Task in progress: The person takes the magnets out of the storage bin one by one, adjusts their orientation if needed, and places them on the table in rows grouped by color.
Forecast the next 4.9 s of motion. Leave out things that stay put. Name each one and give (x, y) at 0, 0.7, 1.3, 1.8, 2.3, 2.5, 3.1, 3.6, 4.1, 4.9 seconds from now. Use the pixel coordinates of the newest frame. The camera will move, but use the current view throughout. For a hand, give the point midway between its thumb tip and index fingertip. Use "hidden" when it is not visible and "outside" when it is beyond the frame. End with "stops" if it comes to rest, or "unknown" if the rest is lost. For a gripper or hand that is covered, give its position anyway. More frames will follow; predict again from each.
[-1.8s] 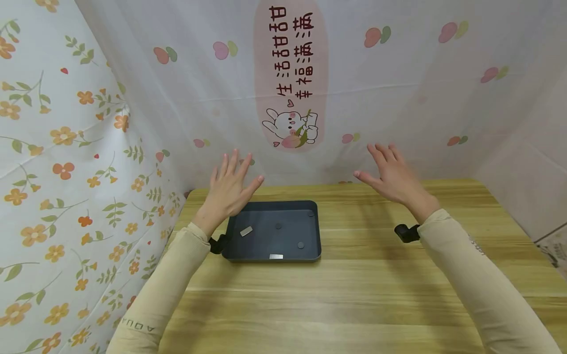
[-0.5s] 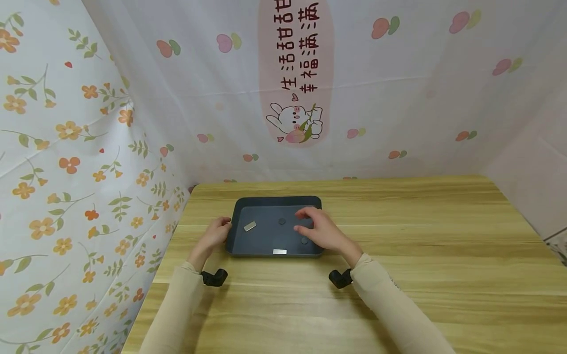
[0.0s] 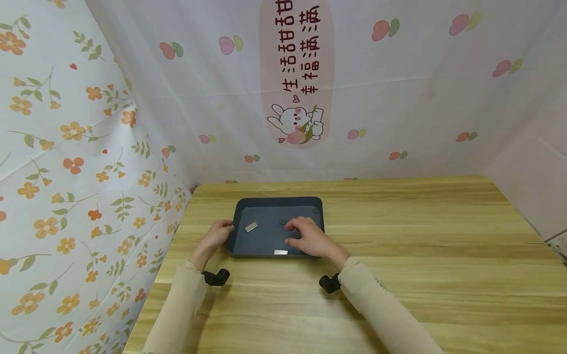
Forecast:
right hand: (288, 236) (284, 245) (282, 249) stops

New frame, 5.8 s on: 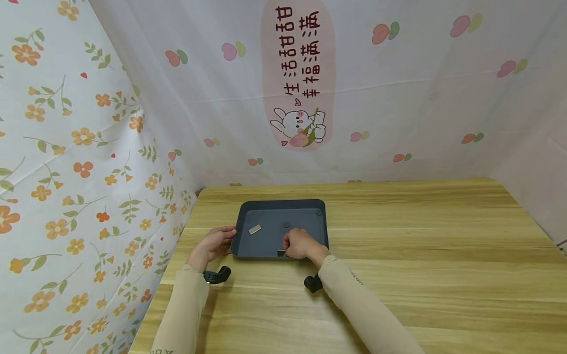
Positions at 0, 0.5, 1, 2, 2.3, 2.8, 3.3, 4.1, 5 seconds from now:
silver rectangular magnet: (283, 253) (283, 253) (282, 252) (284, 251) (285, 249) (286, 246) (285, 243) (290, 233) (296, 224)
right hand: (289, 255) (289, 255) (289, 256) (289, 254) (289, 252) (289, 249) (288, 247) (291, 236) (296, 226)

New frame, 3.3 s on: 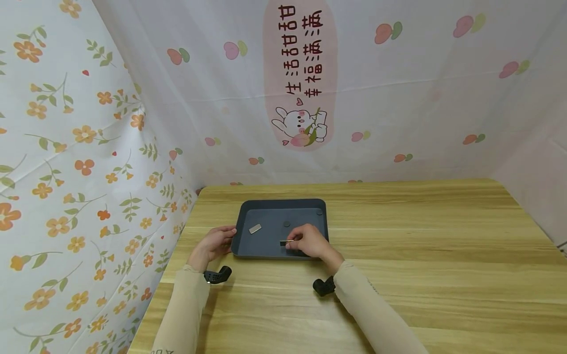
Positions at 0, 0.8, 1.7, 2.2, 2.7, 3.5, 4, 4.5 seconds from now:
silver rectangular magnet: (286, 243) (291, 232) (297, 224) (302, 220) (309, 215) (325, 209) (333, 209) (340, 208)
right hand: (289, 246) (291, 236) (297, 226) (302, 222) (309, 218) (325, 210) (333, 210) (340, 210)

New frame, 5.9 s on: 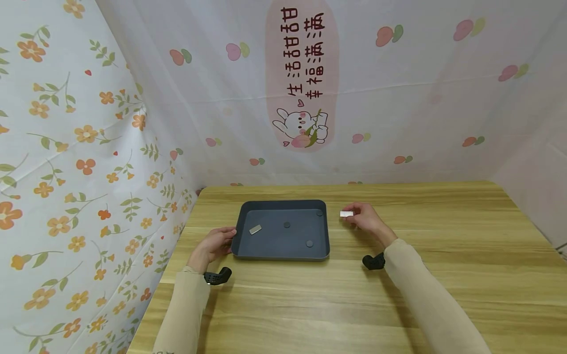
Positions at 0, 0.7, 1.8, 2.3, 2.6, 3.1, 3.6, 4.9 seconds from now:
right hand: (347, 216) (349, 218) (349, 218) (351, 216) (352, 216) (352, 216) (352, 216) (331, 201)

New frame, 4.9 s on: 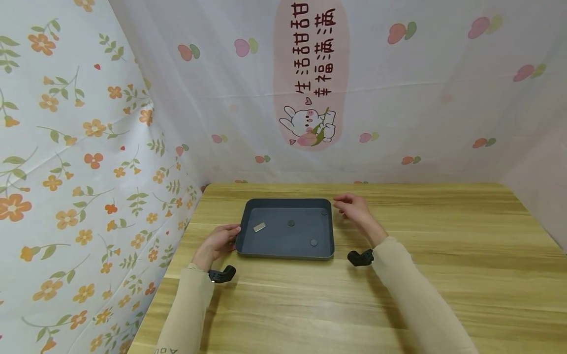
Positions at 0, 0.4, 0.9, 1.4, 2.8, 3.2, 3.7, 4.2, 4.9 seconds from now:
silver rectangular magnet: (260, 227) (260, 227) (260, 227) (260, 227) (258, 228) (257, 229) (259, 234) (261, 236) (263, 241)
right hand: (337, 201) (315, 204) (293, 219) (278, 227) (262, 231) (261, 230) (262, 235) (263, 238) (267, 244)

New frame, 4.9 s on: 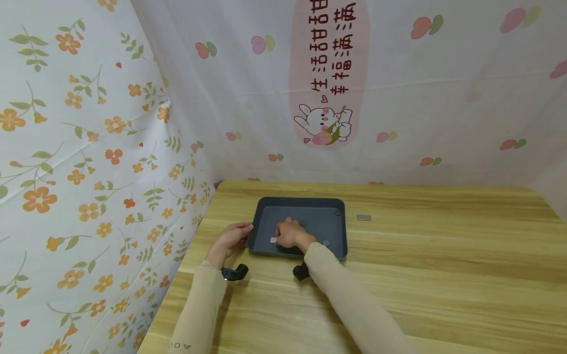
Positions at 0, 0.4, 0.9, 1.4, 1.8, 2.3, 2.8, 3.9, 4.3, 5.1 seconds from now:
silver rectangular magnet: (275, 240) (275, 240) (275, 241) (274, 241) (275, 241) (274, 241) (275, 242) (280, 233) stops

